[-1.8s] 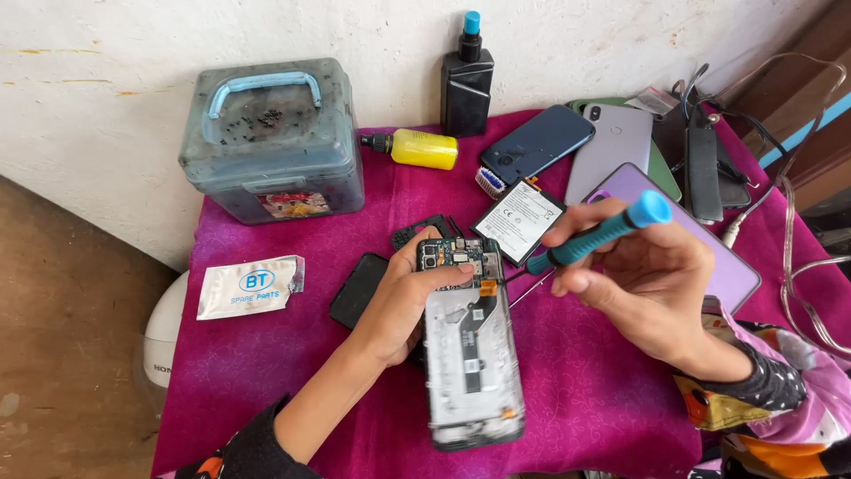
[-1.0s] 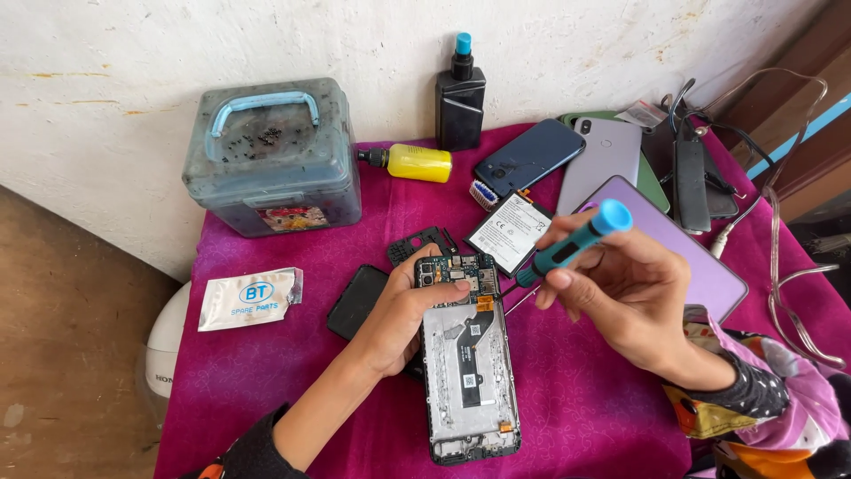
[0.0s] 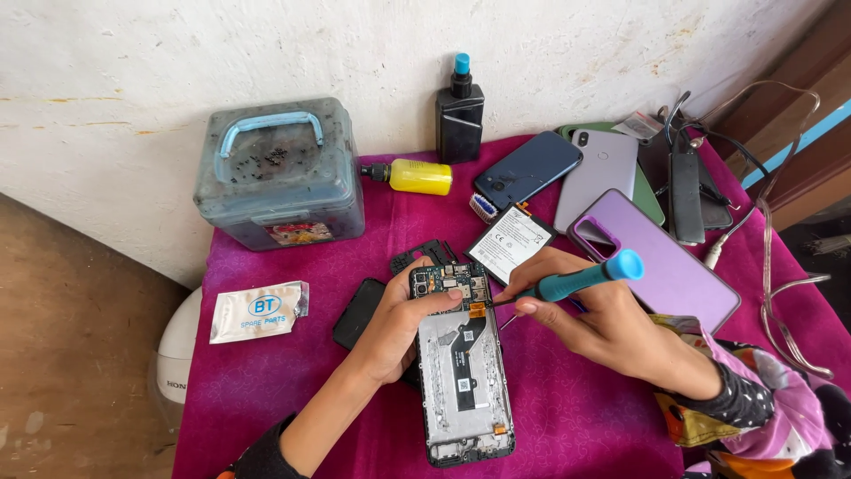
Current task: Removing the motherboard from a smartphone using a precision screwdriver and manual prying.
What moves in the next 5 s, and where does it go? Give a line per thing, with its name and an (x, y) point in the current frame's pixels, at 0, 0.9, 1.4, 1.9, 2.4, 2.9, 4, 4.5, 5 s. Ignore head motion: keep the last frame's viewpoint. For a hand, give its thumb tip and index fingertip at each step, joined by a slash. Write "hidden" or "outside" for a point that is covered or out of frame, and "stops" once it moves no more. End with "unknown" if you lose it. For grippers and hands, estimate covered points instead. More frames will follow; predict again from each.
opened smartphone with exposed motherboard: (461, 363) (437, 362) (440, 366) (443, 371) (439, 375) (441, 350) (433, 328) (437, 325) (442, 339)
blue precision screwdriver: (565, 283) (511, 257) (515, 259) (516, 251) (511, 268) (521, 264) (525, 261) (532, 246) (608, 226)
left hand: (463, 293)/(447, 283) (452, 293)/(437, 278) (458, 300)/(447, 287) (490, 325)/(487, 307) (487, 341)/(474, 322) (469, 332)/(442, 318) (446, 326)/(443, 278) (444, 322)/(447, 267) (453, 335)/(455, 283)
right hand: (522, 306)/(504, 297) (483, 285)/(466, 285) (472, 285)/(462, 283) (486, 281)/(479, 267) (482, 330)/(488, 311) (487, 316)/(511, 304) (476, 299)/(494, 292) (501, 290)/(503, 279) (574, 247)/(575, 198)

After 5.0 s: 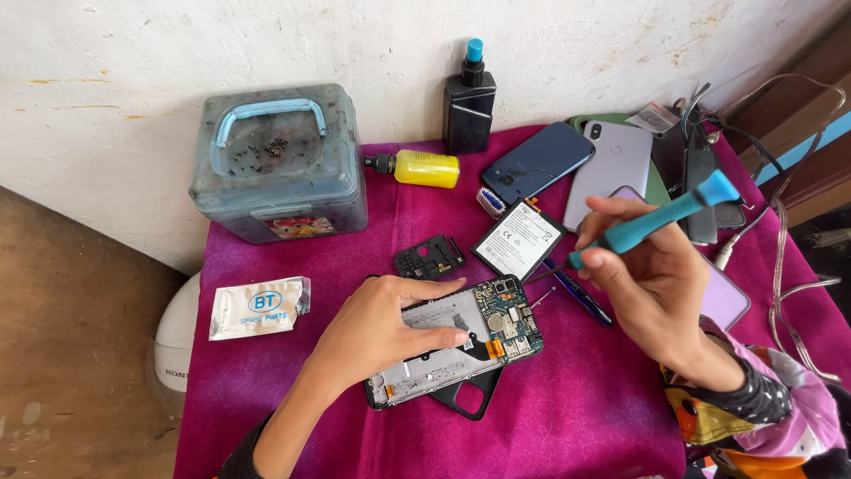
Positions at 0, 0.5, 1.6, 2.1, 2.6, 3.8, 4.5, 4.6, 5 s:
opened smartphone with exposed motherboard: (451, 342) (454, 347) (457, 354) (460, 359) (462, 360) (460, 362) (460, 360) (453, 358) (419, 375)
blue precision screwdriver: (630, 233) (560, 279) (542, 291) (527, 289) (535, 293) (539, 287) (581, 265) (603, 235) (538, 224)
left hand: (463, 339)/(465, 284) (470, 344)/(466, 289) (473, 350)/(471, 295) (477, 357)/(475, 300) (475, 358)/(477, 301) (476, 359)/(475, 304) (476, 360)/(475, 303) (467, 355)/(468, 299) (439, 374)/(447, 311)
right hand: (593, 254)/(595, 202) (530, 307)/(535, 238) (531, 323)/(534, 249) (536, 316)/(533, 255) (533, 317)/(521, 277) (511, 324)/(504, 299) (547, 297)/(528, 277) (571, 263)/(557, 254) (515, 248)/(512, 255)

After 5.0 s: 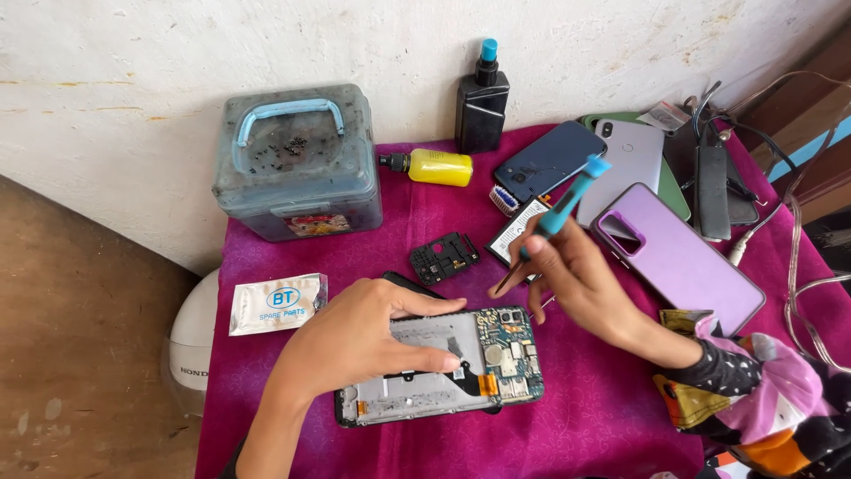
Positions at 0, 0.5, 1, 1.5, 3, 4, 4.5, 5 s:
opened smartphone with exposed motherboard: (439, 367) (449, 380) (461, 364) (464, 367) (472, 372) stops
blue precision screwdriver: (553, 220) (529, 256) (581, 265) (572, 276) (561, 287) (568, 294) (563, 290) (545, 290)
left hand: (459, 366)/(465, 305) (469, 381)/(483, 323) (485, 371)/(481, 311) (485, 369)/(482, 311) (489, 370)/(495, 316) stops
right hand: (531, 243)/(528, 250) (502, 289)/(488, 268) (539, 289)/(531, 282) (532, 299)/(525, 289) (544, 316)/(543, 238) (545, 319)/(539, 284) (541, 317)/(536, 282) (526, 328)/(512, 310)

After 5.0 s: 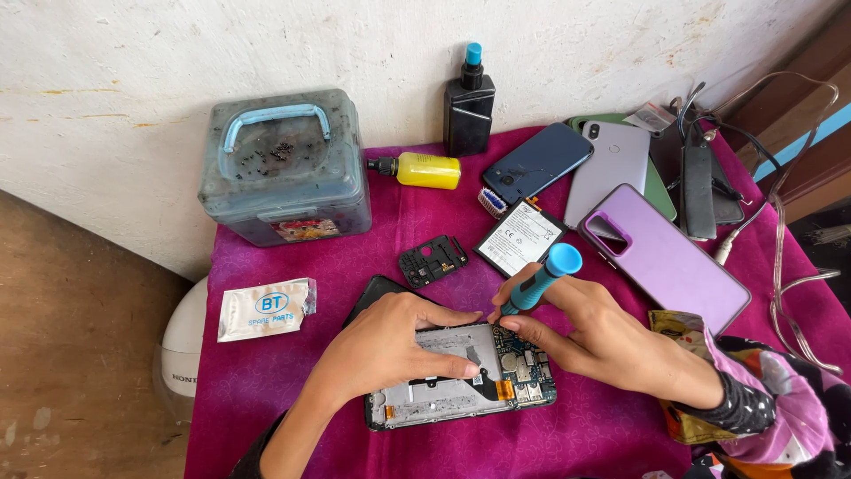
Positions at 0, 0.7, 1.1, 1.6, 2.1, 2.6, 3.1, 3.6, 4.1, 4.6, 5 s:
opened smartphone with exposed motherboard: (459, 373) (461, 395) (462, 398) (453, 363) (454, 363) stops
blue precision screwdriver: (531, 289) (495, 239) (480, 263) (576, 246) (563, 253) (555, 272) (542, 280) (556, 286) (548, 269) (562, 275) (547, 262)
left hand: (475, 371)/(482, 318) (479, 397)/(491, 336) (479, 399)/(493, 341) (471, 362)/(474, 307) stops
right hand: (512, 327)/(498, 309) (478, 284)/(476, 278) (469, 311)/(459, 299) (540, 290)/(531, 276) (529, 293)/(518, 282) (521, 307)/(519, 295) (526, 311)/(517, 276) (531, 311)/(531, 281) (530, 310)/(533, 261) (534, 300)/(534, 271) (530, 299)/(522, 258)

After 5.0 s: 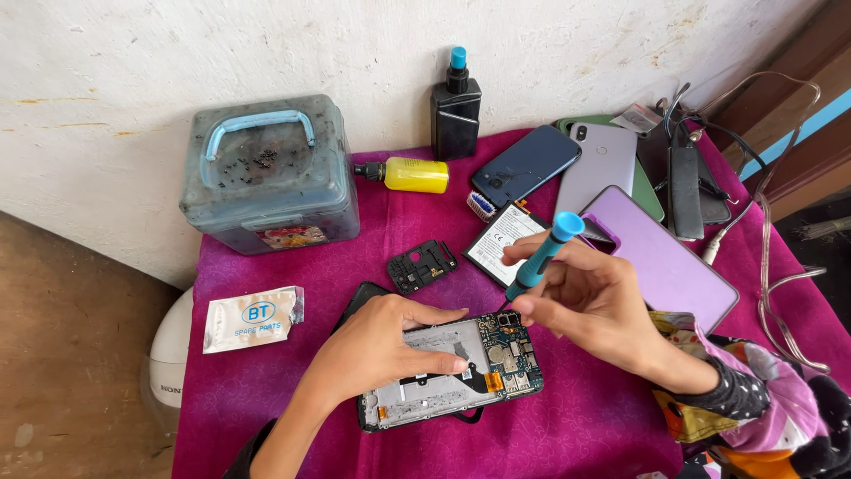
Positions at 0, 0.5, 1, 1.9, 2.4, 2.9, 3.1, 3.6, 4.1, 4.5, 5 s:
opened smartphone with exposed motherboard: (449, 370) (446, 367) (447, 366) (450, 392) (444, 375) (442, 368) stops
blue precision screwdriver: (535, 266) (549, 277) (553, 275) (489, 248) (599, 231) (580, 280) (577, 279) (575, 285) (556, 275) (542, 266) (549, 265)
left hand: (466, 368)/(469, 315) (461, 366)/(465, 314) (461, 365)/(465, 314) (467, 393)/(476, 331) (461, 376)/(467, 317) (460, 367)/(462, 311) (460, 364)/(462, 311) (458, 365)/(460, 310) (459, 361)/(461, 307) (462, 364)/(463, 311) (465, 365)/(463, 310)
right hand: (518, 304)/(510, 263) (519, 300)/(510, 292) (519, 299)/(513, 297) (473, 278)/(468, 282) (564, 259)/(560, 265) (542, 312)/(547, 308) (540, 311)/(556, 312) (535, 318)/(543, 308) (540, 327)/(525, 269) (549, 288)/(534, 228) (557, 284)/(541, 227)

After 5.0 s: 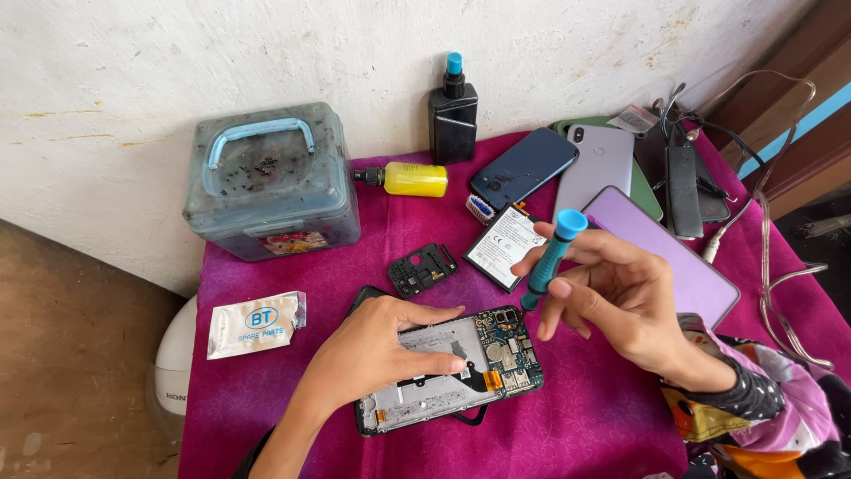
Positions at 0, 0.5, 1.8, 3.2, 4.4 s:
blue precision screwdriver: (547, 266) (546, 275) (560, 278) (550, 201) (565, 252)
right hand: (554, 285)/(538, 229) (556, 288)/(537, 225) (540, 308)/(534, 273) (517, 237)/(511, 232) (528, 292)/(524, 286)

